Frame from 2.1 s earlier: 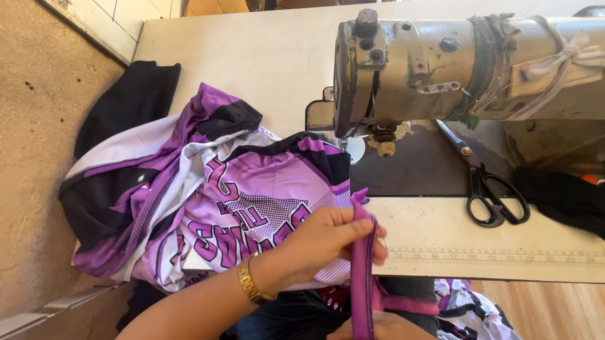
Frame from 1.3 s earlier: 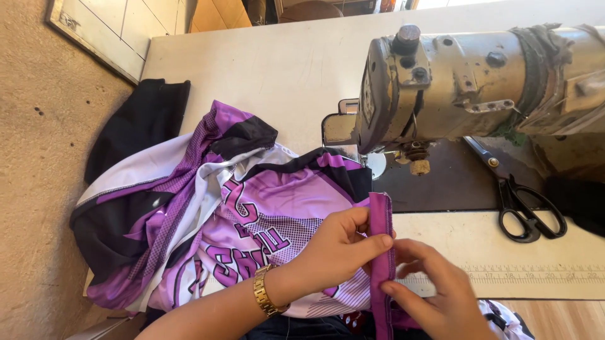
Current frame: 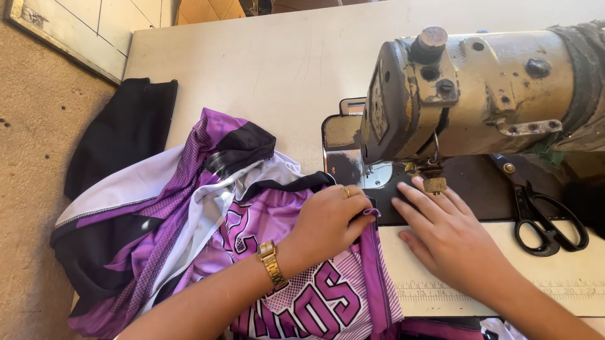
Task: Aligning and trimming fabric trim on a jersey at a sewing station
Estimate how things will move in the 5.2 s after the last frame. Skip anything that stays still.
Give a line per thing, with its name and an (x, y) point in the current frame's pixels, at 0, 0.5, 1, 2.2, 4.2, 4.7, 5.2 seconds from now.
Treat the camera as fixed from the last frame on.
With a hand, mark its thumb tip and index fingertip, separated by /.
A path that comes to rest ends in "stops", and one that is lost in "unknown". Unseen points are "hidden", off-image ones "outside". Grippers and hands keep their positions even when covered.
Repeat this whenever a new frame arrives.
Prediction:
purple fabric trim strip: (374, 274) (375, 265) (375, 262) (376, 239) (374, 239) (373, 236) (379, 248)
left hand: (374, 216)/(365, 213) (373, 201)/(361, 197) (374, 195)/(344, 186) (361, 162)/(355, 164) (355, 214)/(371, 185) (353, 211)/(369, 182) (367, 240)/(382, 220)
right hand: (400, 235)/(395, 203) (368, 271)/(365, 245) (368, 274)/(370, 223) (370, 239)/(371, 191) (559, 193)/(554, 181) unknown

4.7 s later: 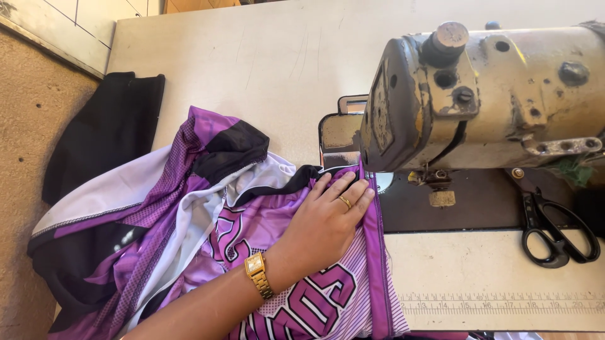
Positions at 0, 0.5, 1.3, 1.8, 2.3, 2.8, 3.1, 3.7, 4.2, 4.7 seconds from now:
purple, black and white jersey: (210, 236) (210, 245) (209, 256) (209, 249) (209, 242) (209, 231) (212, 224) (207, 226) (208, 219) (208, 219)
purple fabric trim strip: (376, 250) (383, 264) (431, 277) (377, 264) (377, 252) (379, 244) (380, 234) (418, 236) (387, 249) (374, 243)
left hand: (355, 222)/(373, 192) (370, 256)/(386, 233) outside/(383, 273) outside/(375, 298) outside/(372, 306) (359, 332)/(370, 269) (353, 296)/(370, 241) (296, 167)/(265, 124) outside/(379, 261) (384, 324)/(387, 307)

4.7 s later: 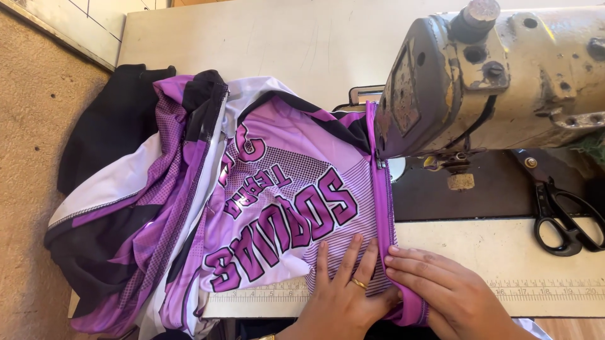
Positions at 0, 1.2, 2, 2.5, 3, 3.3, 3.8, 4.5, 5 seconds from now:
purple, black and white jersey: (222, 203) (220, 194) (216, 201) (215, 199) (216, 194) (215, 195) (218, 193) (205, 171) (209, 176)
purple fabric trim strip: (386, 227) (383, 198) (398, 220) (382, 211) (382, 207) (382, 200) (386, 195) (387, 187) (390, 197)
left hand: (397, 305)/(398, 289) (371, 306)/(382, 247) (378, 305)/(392, 271) (372, 306)/(388, 295) (372, 304)/(377, 301) (368, 334)/(377, 270) (372, 281)/(374, 228) (335, 71)/(317, 46) (387, 317)/(387, 261)
right hand: (418, 300)/(386, 272) (398, 239)/(379, 224) (451, 319)/(415, 273) (404, 319)/(382, 287) (396, 310)/(379, 280) (392, 257)/(377, 242) (394, 223)/(378, 207) (424, 250)/(407, 227) (435, 298)/(414, 265)

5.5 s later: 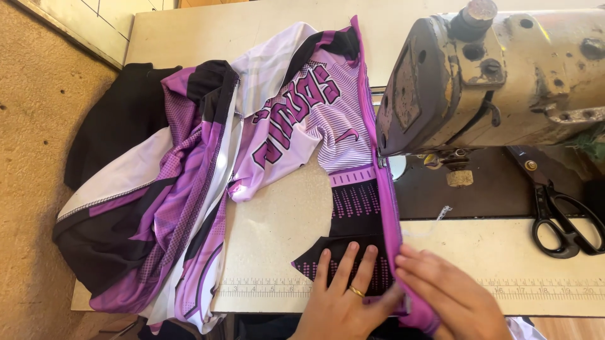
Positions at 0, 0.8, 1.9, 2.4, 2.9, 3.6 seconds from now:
purple fabric trim strip: (386, 189) (384, 184) (383, 176) stops
left hand: (395, 307)/(397, 290) (389, 308)/(385, 308) (383, 273)/(381, 211) (382, 250)/(374, 183) outside/(397, 260) (373, 339)/(376, 281)
right hand: (424, 319)/(397, 270) (407, 308)/(387, 278) (401, 247)/(380, 228) (406, 230)/(390, 214) (444, 293)/(410, 269) (410, 299)/(385, 277)

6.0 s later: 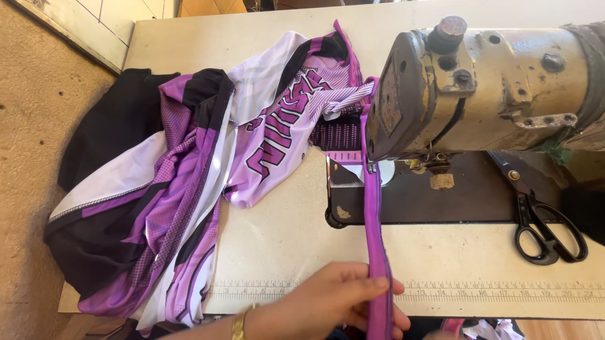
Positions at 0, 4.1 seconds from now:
purple, black and white jersey: (210, 170) (160, 170)
purple fabric trim strip: (372, 198) (299, 209)
left hand: (387, 282)/(394, 292) (313, 246)/(301, 165)
right hand: (458, 316)/(453, 287) (510, 214)/(533, 191)

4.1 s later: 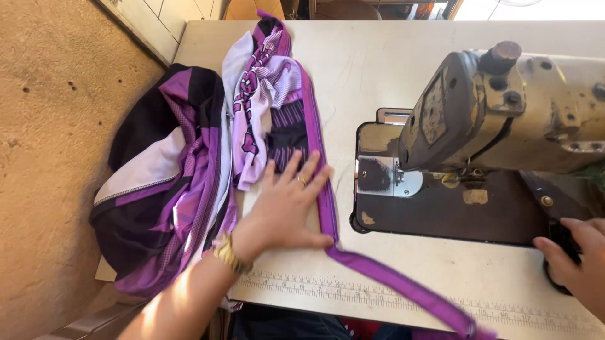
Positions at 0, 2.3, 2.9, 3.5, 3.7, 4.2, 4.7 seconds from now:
purple, black and white jersey: (208, 156) (205, 168) (211, 162) (212, 161) (212, 161) stops
purple fabric trim strip: (327, 208) (308, 157) (309, 149) (310, 149) (310, 145) (315, 173) (315, 173)
black-handled scissors: (558, 227) (432, 315) (364, 214) (352, 207) (376, 224) (503, 310) (548, 208)
left hand: (338, 244)/(333, 166) (328, 262)/(320, 182) (319, 171)/(307, 112) (321, 171)/(307, 111) (320, 173)/(311, 115) (372, 122)/(356, 63) (358, 124)/(356, 93)
right hand: (538, 239)/(565, 217) (440, 333)/(442, 332) (385, 210)/(368, 241) (355, 208)/(351, 228) (395, 228)/(376, 254) outside/(514, 333) (541, 236)/(567, 203)

